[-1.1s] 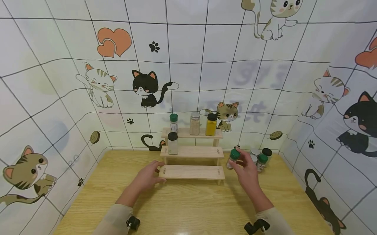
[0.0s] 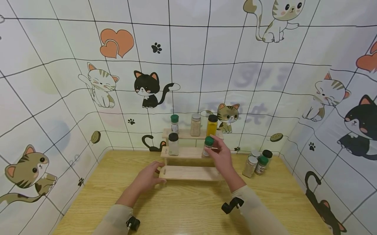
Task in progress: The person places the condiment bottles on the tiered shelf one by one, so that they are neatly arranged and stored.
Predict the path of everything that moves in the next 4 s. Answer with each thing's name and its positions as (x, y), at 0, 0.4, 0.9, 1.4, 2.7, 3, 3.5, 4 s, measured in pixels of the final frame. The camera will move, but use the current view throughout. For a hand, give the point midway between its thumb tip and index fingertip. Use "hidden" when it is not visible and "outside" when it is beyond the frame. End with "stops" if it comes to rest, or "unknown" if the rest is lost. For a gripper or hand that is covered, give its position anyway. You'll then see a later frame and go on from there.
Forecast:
small green-capped spice bottle: (208, 147) (199, 146) (195, 146) stops
right hand: (210, 141) (201, 140) (196, 140) (196, 141) (217, 151) (229, 155) (255, 158) (256, 160)

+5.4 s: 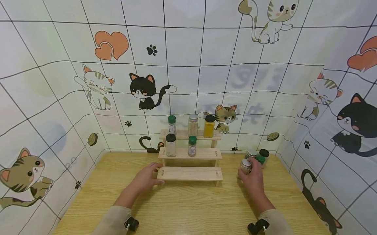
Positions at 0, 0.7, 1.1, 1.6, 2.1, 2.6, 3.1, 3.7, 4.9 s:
silver-lidded jar of beige spice: (244, 168) (239, 163) (233, 158) (224, 152) (214, 147) (210, 146) stops
right hand: (246, 165) (240, 159) (234, 152) (224, 147) (215, 142) (210, 142) (209, 142) (213, 144) (255, 155)

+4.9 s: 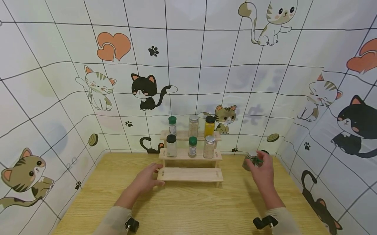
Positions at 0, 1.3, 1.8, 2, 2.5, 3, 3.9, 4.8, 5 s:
small green-capped spice bottle: (257, 164) (258, 165) (254, 167) (249, 167) (235, 167) (220, 168) (192, 167) (171, 168) (171, 168)
right hand: (255, 156) (263, 162) (256, 164) (252, 163) (237, 163) (221, 164) (192, 163) (171, 165) (170, 165)

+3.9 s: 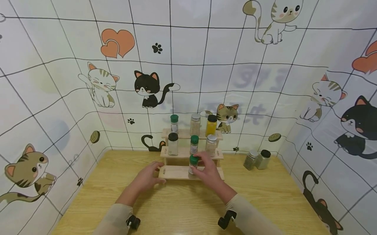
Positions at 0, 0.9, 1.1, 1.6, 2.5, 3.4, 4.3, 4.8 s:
small green-capped spice bottle: (193, 165) (173, 166) stops
right hand: (193, 162) (173, 163) (172, 163) (173, 163) (190, 171) (249, 155) (254, 154) (250, 156)

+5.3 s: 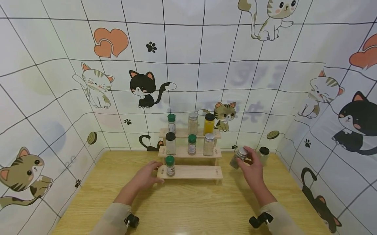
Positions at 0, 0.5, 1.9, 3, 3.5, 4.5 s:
silver-lidded jar of dark herbs: (238, 158) (227, 160) (192, 166) stops
right hand: (243, 153) (231, 155) (193, 161) (193, 161) (209, 161) (258, 157)

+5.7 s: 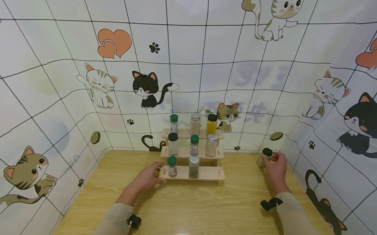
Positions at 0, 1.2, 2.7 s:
black-lidded jar of pale spice: (265, 158) (249, 160) (215, 166)
right hand: (271, 154) (253, 155) (218, 161)

